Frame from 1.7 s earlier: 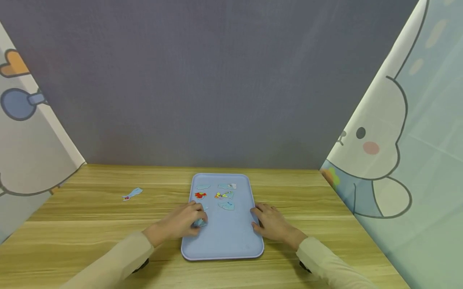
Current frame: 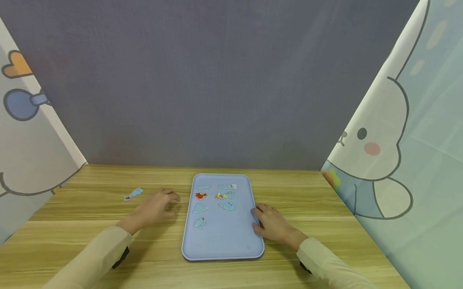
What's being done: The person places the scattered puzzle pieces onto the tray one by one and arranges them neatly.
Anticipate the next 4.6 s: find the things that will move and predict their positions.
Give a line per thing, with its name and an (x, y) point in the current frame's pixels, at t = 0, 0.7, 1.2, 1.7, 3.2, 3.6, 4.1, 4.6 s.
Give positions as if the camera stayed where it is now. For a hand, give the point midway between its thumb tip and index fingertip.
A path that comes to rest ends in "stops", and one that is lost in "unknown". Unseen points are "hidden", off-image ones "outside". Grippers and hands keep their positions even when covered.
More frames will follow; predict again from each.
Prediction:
left hand: (174, 210) (148, 200) (131, 199) (125, 200) stops

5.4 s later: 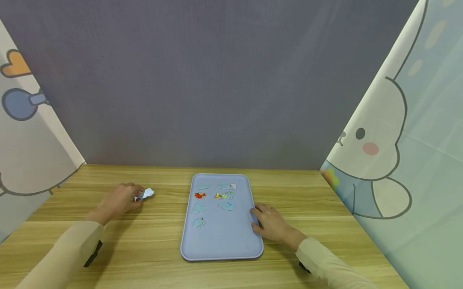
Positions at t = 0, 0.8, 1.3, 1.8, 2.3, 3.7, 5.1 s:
long light blue puzzle piece with a red spot: (145, 194) (167, 201) (183, 205) (200, 211) (214, 217) (229, 219) (228, 220)
left hand: (136, 200) (158, 206) (177, 212) (194, 218) (207, 223) (223, 226) (214, 224)

